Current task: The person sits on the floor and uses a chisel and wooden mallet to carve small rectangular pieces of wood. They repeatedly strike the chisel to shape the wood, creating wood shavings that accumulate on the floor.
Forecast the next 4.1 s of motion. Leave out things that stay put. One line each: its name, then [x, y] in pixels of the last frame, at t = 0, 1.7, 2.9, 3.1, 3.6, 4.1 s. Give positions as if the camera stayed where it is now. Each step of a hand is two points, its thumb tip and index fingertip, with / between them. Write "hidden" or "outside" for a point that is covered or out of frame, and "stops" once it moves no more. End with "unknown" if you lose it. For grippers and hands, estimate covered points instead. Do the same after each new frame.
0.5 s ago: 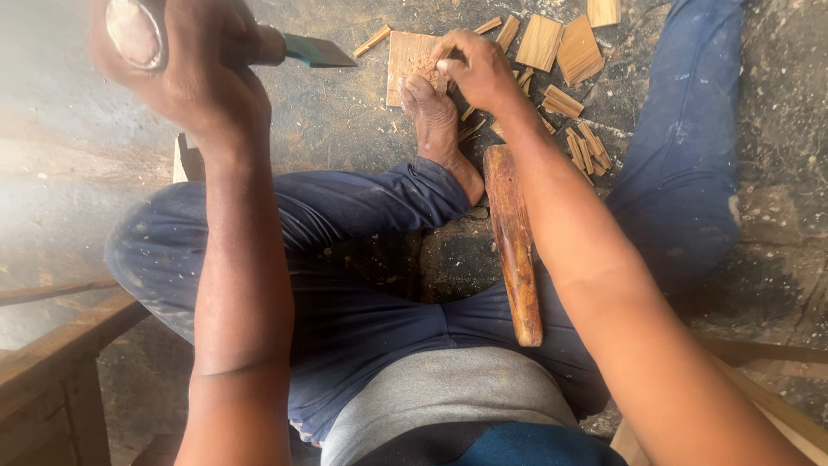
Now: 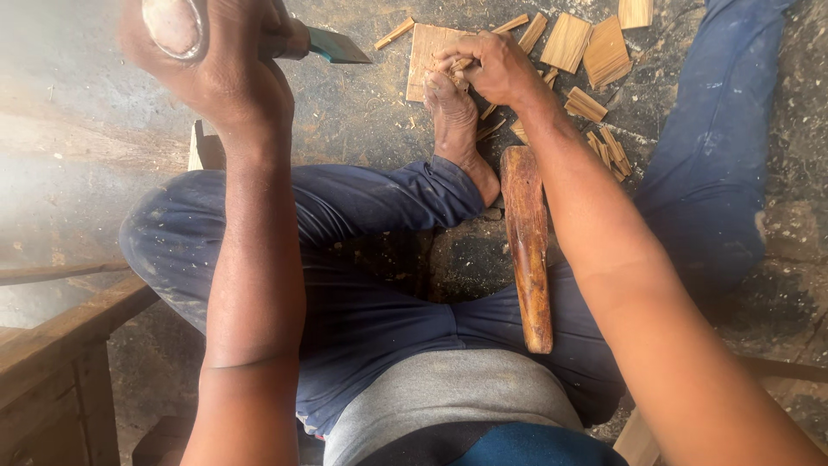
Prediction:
chisel with metal-ringed wooden handle: [282, 39] [484, 6] outside outside [254, 50] [260, 45]
long wooden mallet: [527, 246] [536, 250] [572, 254] [536, 250] stops
left hand: outside/[252, 6] outside outside outside outside outside/[244, 22]
right hand: [459, 67]/[441, 52] [503, 250]/[522, 186] [532, 248]/[575, 177] [519, 210]/[532, 207] [499, 94]/[506, 91] [602, 162]/[613, 160]

